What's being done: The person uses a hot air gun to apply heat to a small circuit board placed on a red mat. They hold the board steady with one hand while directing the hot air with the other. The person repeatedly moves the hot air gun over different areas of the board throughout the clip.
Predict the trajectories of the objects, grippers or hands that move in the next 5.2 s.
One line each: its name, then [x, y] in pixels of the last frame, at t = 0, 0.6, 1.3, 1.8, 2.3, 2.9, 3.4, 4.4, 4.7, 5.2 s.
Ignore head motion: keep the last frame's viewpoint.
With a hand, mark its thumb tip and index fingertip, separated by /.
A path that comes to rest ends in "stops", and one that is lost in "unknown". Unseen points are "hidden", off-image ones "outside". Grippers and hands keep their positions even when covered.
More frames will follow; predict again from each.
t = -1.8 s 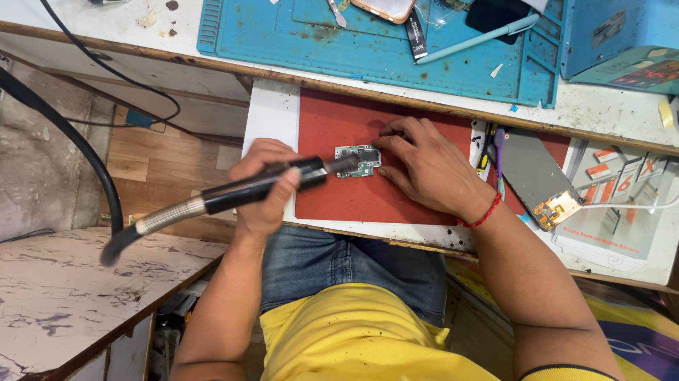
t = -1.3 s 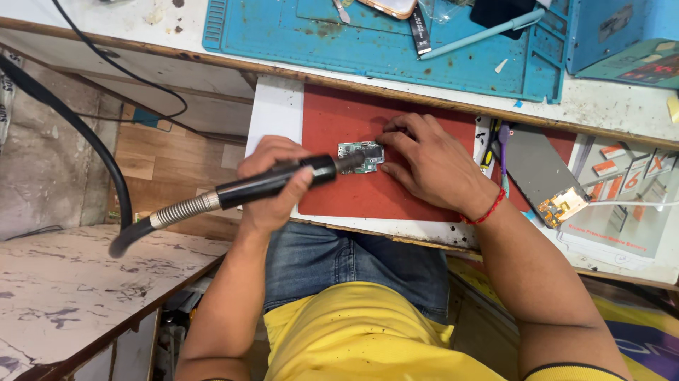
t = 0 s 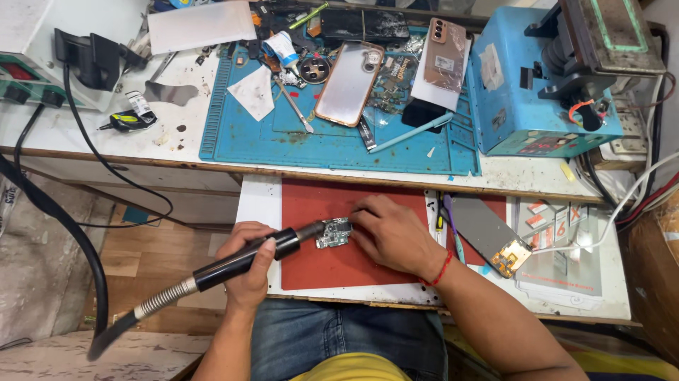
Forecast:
black hot air gun: [244, 260] [242, 263] [252, 260] [258, 262] [256, 262] [247, 258] [245, 252] [253, 264] stops
right hand: [353, 237]/[352, 221] [365, 207]/[366, 172] [349, 237]/[340, 212] [350, 236]/[343, 212] [350, 235]/[344, 210] stops

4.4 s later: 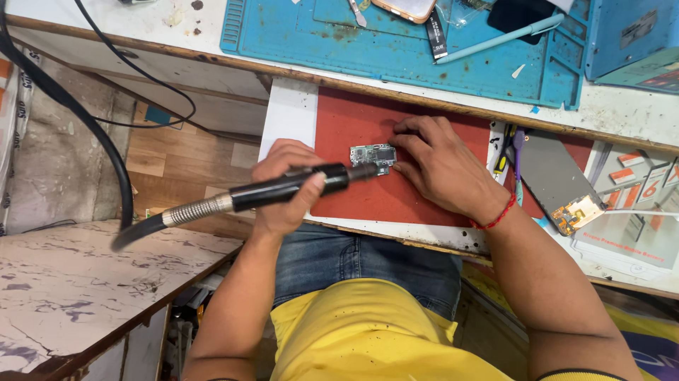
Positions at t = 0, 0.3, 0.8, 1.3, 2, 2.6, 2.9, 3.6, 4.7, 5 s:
black hot air gun: [284, 188] [288, 191] [289, 192] [288, 187] [288, 190] [275, 176] [289, 186] [282, 186] [278, 182] [291, 185]
left hand: [322, 174]/[317, 164] [320, 174]/[315, 164] [326, 178]/[321, 167] [322, 170]/[317, 161] [322, 174]/[317, 164] [316, 164]/[308, 152] [328, 174]/[320, 161] [316, 169]/[312, 161] [319, 171]/[315, 161] [330, 176]/[321, 160]

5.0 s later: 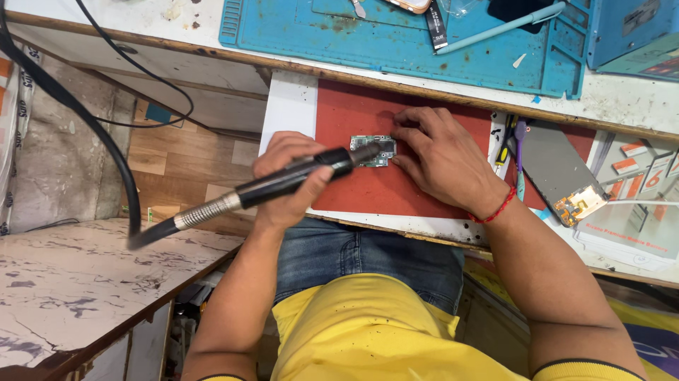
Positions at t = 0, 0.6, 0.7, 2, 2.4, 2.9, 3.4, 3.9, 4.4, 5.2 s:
black hot air gun: [291, 179] [276, 180] [287, 187] [285, 185] [283, 180] [292, 187] [290, 183] [292, 179] [282, 178] [275, 173]
left hand: [330, 169]/[321, 154] [312, 162]/[307, 156] [321, 170]/[316, 160] [319, 168]/[313, 159] [325, 168]/[318, 158] [326, 168]/[319, 160] [325, 163]/[317, 154] [324, 161]/[314, 151] [314, 163]/[308, 155] [315, 158]/[311, 151]

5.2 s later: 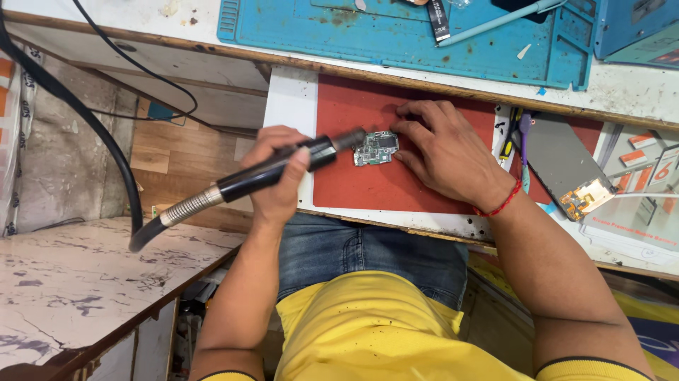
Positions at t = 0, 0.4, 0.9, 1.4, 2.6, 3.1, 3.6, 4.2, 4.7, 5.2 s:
black hot air gun: [274, 171] [279, 173] [282, 174] [286, 172] [290, 180] [287, 178] [283, 173] [286, 183] [289, 183] [279, 178]
left hand: [313, 156]/[309, 149] [311, 156]/[306, 146] [315, 157]/[310, 146] [323, 159]/[319, 144] [321, 161]/[313, 150] [318, 158]/[311, 148] [315, 156]/[310, 148] [321, 169]/[318, 158] [322, 162]/[315, 152] [314, 163]/[310, 153]

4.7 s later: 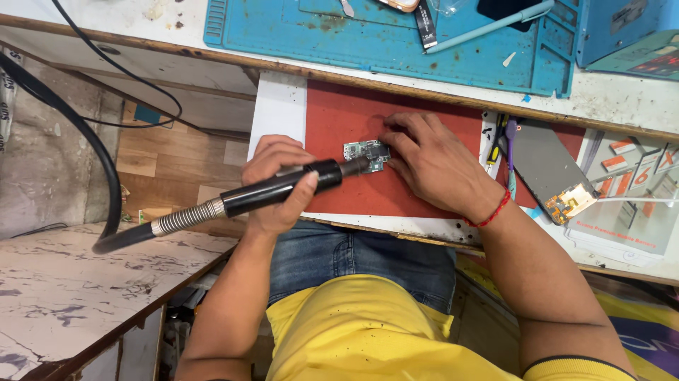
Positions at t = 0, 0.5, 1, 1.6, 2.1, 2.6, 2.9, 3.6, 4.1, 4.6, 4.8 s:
black hot air gun: [278, 189] [267, 185] [266, 180] [276, 185] [253, 192] [265, 195] [264, 182] [277, 180] stops
left hand: [312, 168]/[305, 159] [303, 169]/[299, 159] [306, 171]/[302, 165] [310, 167]/[303, 158] [291, 171]/[287, 166] [296, 171]/[292, 167] [297, 164]/[292, 157] [314, 169]/[307, 158] [311, 169]/[305, 163] [314, 170]/[307, 160] [312, 169]/[305, 157]

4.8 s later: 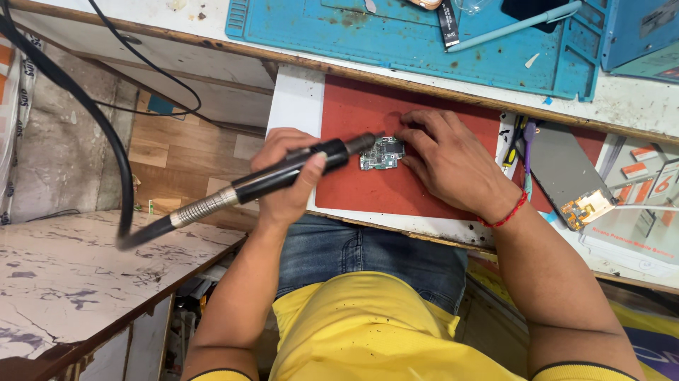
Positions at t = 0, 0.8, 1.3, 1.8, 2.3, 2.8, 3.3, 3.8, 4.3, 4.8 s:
right hand: [405, 161]/[400, 134] [401, 166]/[396, 130] [400, 158]/[401, 127] [576, 103]/[504, 56] [410, 159]/[408, 129] [408, 161]/[405, 132] [403, 166]/[401, 138] stops

